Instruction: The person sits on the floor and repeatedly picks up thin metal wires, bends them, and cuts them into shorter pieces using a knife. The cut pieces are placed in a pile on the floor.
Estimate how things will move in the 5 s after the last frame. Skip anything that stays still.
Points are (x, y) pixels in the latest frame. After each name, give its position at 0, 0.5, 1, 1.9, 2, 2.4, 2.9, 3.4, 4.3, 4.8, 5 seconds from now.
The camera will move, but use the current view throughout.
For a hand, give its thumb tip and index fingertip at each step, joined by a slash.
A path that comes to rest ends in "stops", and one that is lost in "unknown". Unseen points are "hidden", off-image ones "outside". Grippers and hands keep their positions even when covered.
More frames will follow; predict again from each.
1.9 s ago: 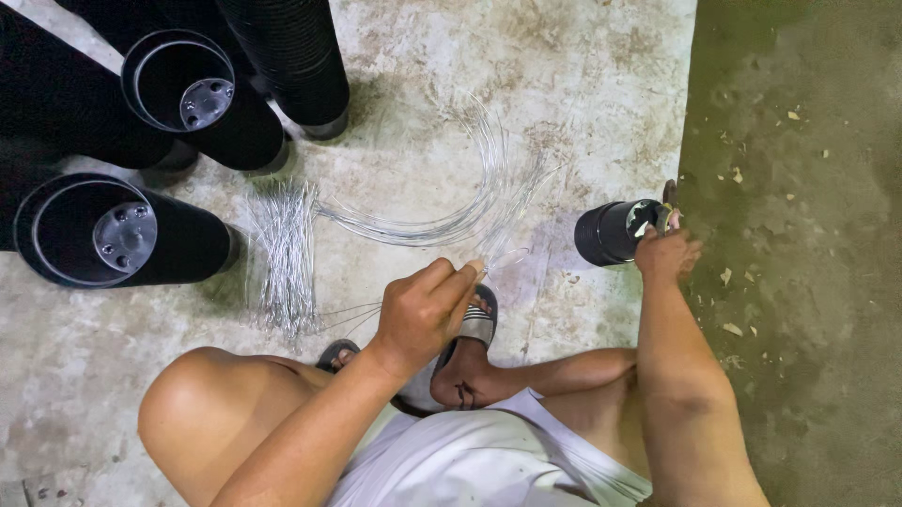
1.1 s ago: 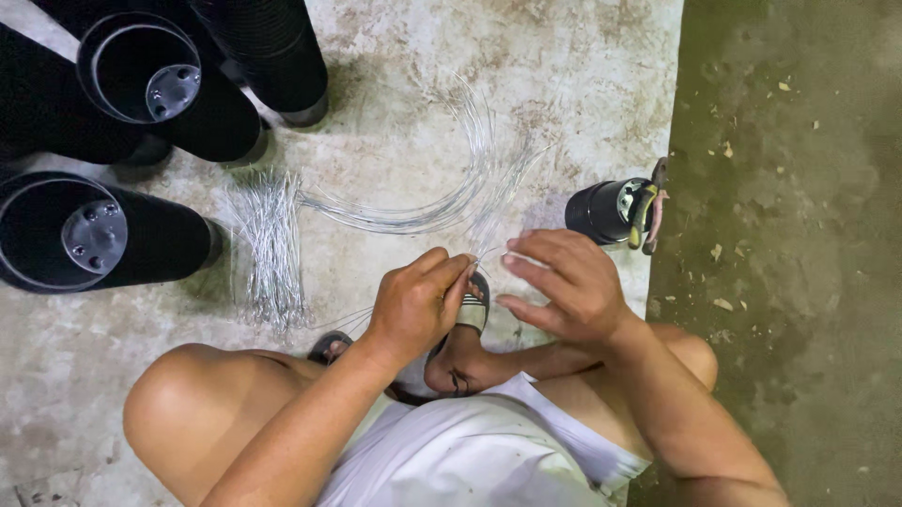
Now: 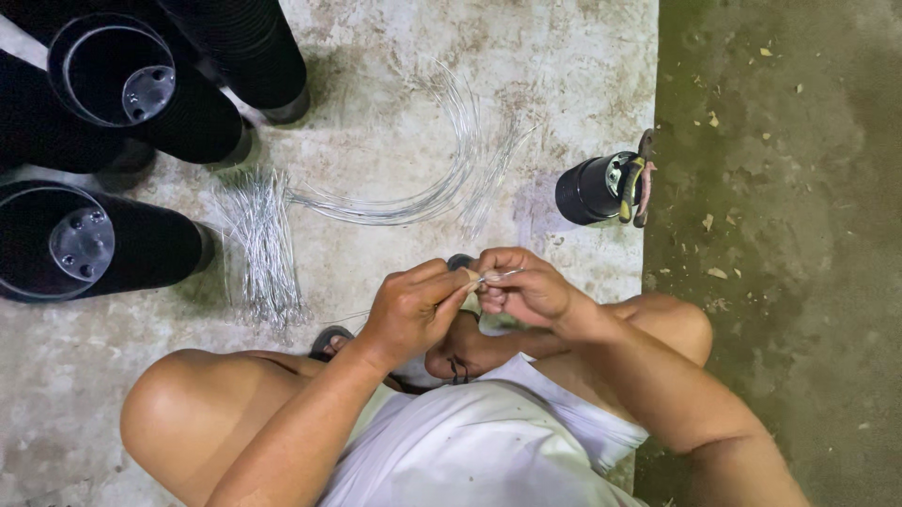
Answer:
thin silver wire: (402, 301) (401, 286) (403, 301) (407, 291) (408, 291) (409, 292) (403, 290) (413, 303) (467, 222) (379, 187) (443, 170)
left hand: (465, 289)/(472, 276) (457, 297)/(474, 273) (469, 287)/(472, 276) (462, 302)/(476, 284) (465, 301)/(475, 284) (465, 308)/(481, 289) (467, 312)/(485, 297) (479, 297)/(481, 290) (480, 278)/(482, 259) (449, 254)/(453, 254) (436, 247)/(435, 236)
right hand: (489, 274)/(488, 283) (494, 288)/(491, 296) (490, 293)/(492, 276) (507, 274)/(497, 271) (510, 292)/(506, 272) (504, 300)/(501, 288) (501, 300)/(502, 310) (514, 302)/(501, 286) (520, 267)/(504, 272) (530, 238)/(526, 228) (606, 200)/(653, 188)

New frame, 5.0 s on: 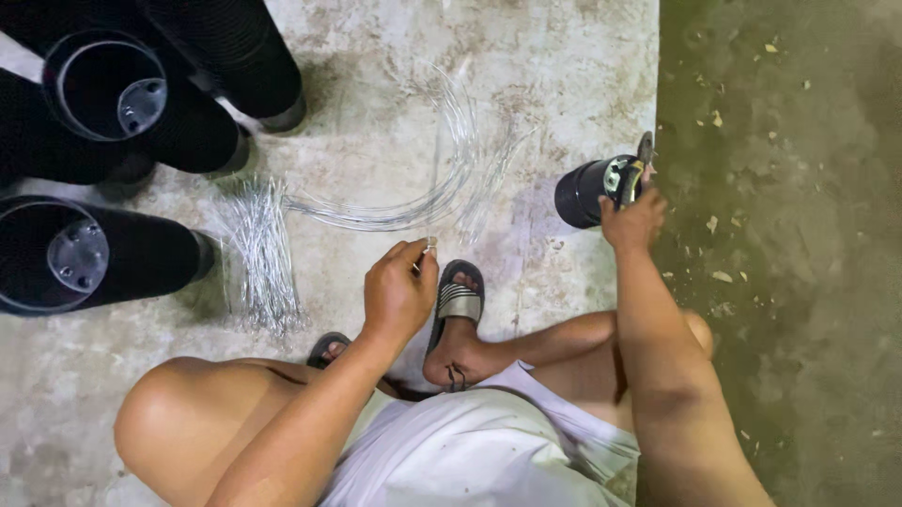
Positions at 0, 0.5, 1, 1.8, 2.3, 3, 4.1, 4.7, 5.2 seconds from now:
pliers with yellow and pink handles: (640, 172) (622, 182) (418, 299) (359, 328) (382, 326) (388, 335) (384, 337) (391, 334) (381, 329)
thin silver wire: (437, 176) (471, 135) (491, 141) (493, 163) (495, 148) (504, 144) (494, 160) (487, 169) (494, 148)
left hand: (431, 253)/(430, 242) (412, 250)/(409, 244) (405, 254)/(404, 247) (406, 259)/(404, 258) (409, 257)/(407, 258) (422, 257)/(432, 271) (421, 260)/(431, 273) (431, 253)/(433, 251) (412, 272)/(410, 236)
right hand: (603, 202)/(649, 189) (623, 192)/(653, 188) (487, 311)/(477, 300) (470, 317)/(471, 308) (474, 320)/(463, 313) (476, 325)/(467, 316) (474, 321)/(468, 312) stops

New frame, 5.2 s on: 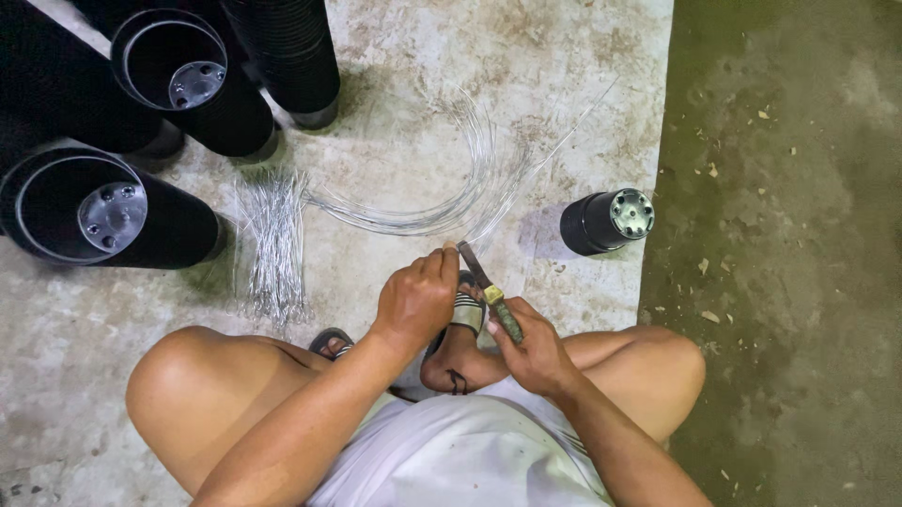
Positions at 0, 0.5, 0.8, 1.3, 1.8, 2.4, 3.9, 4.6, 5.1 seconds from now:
pliers with yellow and pink handles: (492, 293) (487, 292) (487, 291) (489, 292) (490, 292) (491, 296) (636, 210) (635, 217) (635, 217)
thin silver wire: (536, 169) (519, 178) (514, 176) (507, 181) (507, 182) (503, 196) (507, 201) (539, 201) (532, 209)
left hand: (443, 276)/(446, 242) (438, 275)/(441, 247) (440, 272)/(443, 247) (448, 265)/(444, 268) (450, 265)/(446, 264) (451, 261)/(458, 265) (458, 262)/(467, 256) (470, 267)/(475, 276) (471, 275)/(480, 291)
right hand: (494, 326)/(491, 316) (489, 326)/(483, 317) (489, 328)/(484, 318) (489, 330)/(482, 320) (492, 328)/(486, 322) (491, 328)/(487, 323) (611, 228)/(644, 215) (485, 258)/(475, 263) (483, 266)/(476, 265)

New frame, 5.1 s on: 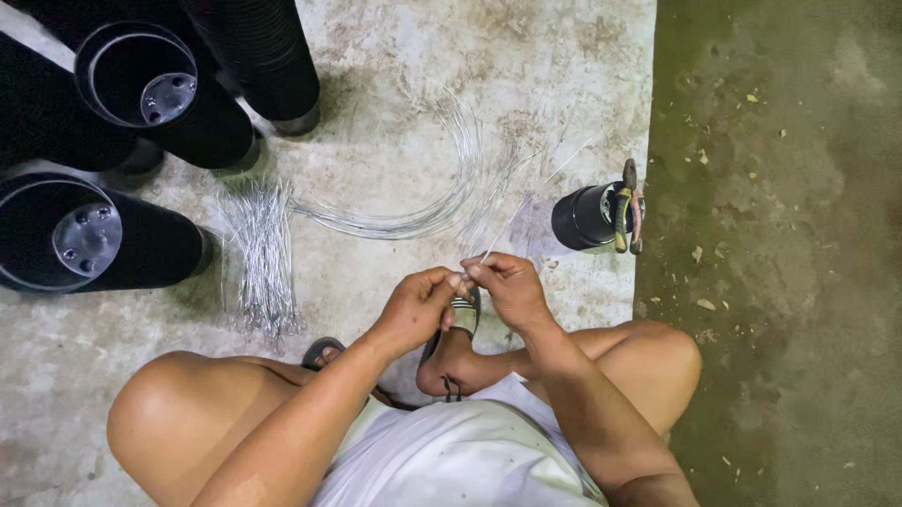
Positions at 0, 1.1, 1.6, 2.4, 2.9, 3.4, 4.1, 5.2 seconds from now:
thin silver wire: (519, 208) (507, 214) (348, 226) hidden hidden hidden hidden hidden
left hand: (458, 279)/(470, 295) (451, 282)/(432, 266) (461, 298)/(449, 258) (473, 322)/(471, 297) (469, 317)/(463, 301) (470, 330)/(469, 317) (466, 328)/(466, 306) (428, 265)/(435, 268)
right hand: (472, 268)/(465, 267) (489, 237)/(484, 240) (349, 274)/(347, 272) (450, 227)/(451, 224) (478, 214)/(482, 206) (469, 220)/(484, 207) (482, 207)/(482, 212) (513, 214)/(511, 205)

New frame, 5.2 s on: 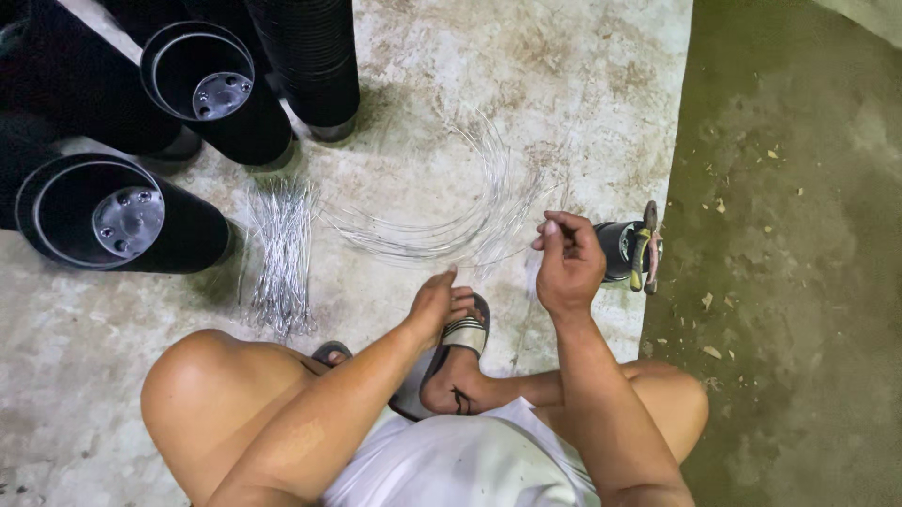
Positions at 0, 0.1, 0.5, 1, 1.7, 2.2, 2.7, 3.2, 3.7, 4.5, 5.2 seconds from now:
thin silver wire: (538, 245) (538, 250) (592, 298) (633, 329) (489, 299) (467, 313) (462, 312) (462, 312) (462, 295) (441, 302) (438, 292)
left hand: (452, 269)/(457, 274) (440, 263)/(446, 260) (424, 260)/(414, 251) (408, 227)/(406, 214) (436, 228)/(452, 224) (423, 219)/(438, 211) (425, 219)/(439, 212) (421, 219)/(438, 214) (405, 217)/(420, 212) (416, 220)/(430, 220) (420, 223)/(434, 225)
right hand: (548, 227)/(547, 218) (548, 236)/(546, 225) (621, 288)/(617, 278) (654, 308)/(680, 277) (499, 311)/(496, 283) (473, 341)/(473, 312) (470, 342)/(467, 313) (473, 341)/(469, 314) (465, 315)/(469, 291) (427, 263)/(426, 263) (432, 267)/(426, 266)

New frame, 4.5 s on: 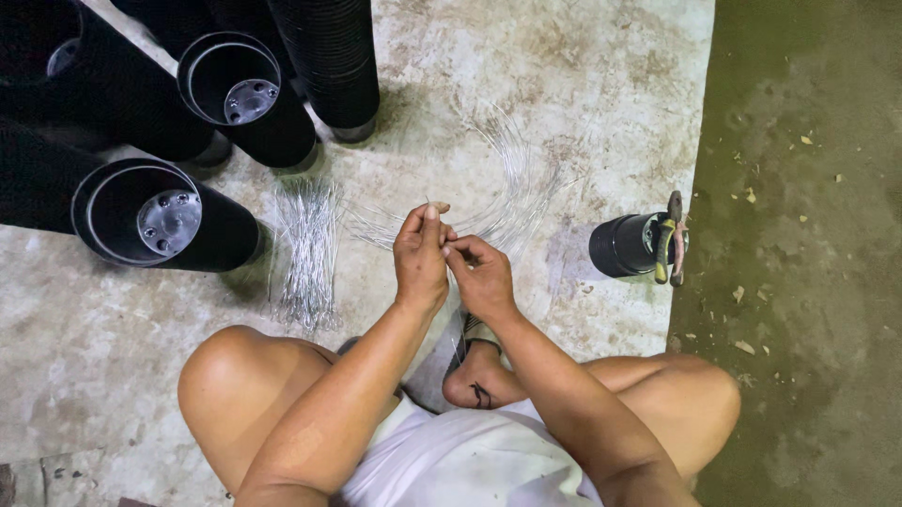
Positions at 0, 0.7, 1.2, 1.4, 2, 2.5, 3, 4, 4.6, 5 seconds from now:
thin silver wire: (459, 289) (456, 279) (455, 261) (474, 261) (498, 266) (502, 264) (476, 248) (448, 275) (453, 275) (465, 263)
left hand: (432, 208)/(447, 208) (437, 210)/(451, 212) (388, 201)/(400, 202) (388, 202)/(401, 203) (391, 202)/(402, 204) (405, 196)/(418, 195) (534, 289)/(531, 271) (517, 286)/(518, 285) (521, 297)/(516, 301) (530, 298)/(523, 299)
right hand: (445, 251)/(444, 250) (449, 254)/(444, 253) (503, 287)/(505, 281) (535, 288)/(540, 284) (574, 301)/(580, 294) (569, 302)/(571, 299) (540, 297)/(538, 298) (533, 293)/(528, 298) (526, 301)/(523, 302) (529, 306)/(527, 307)

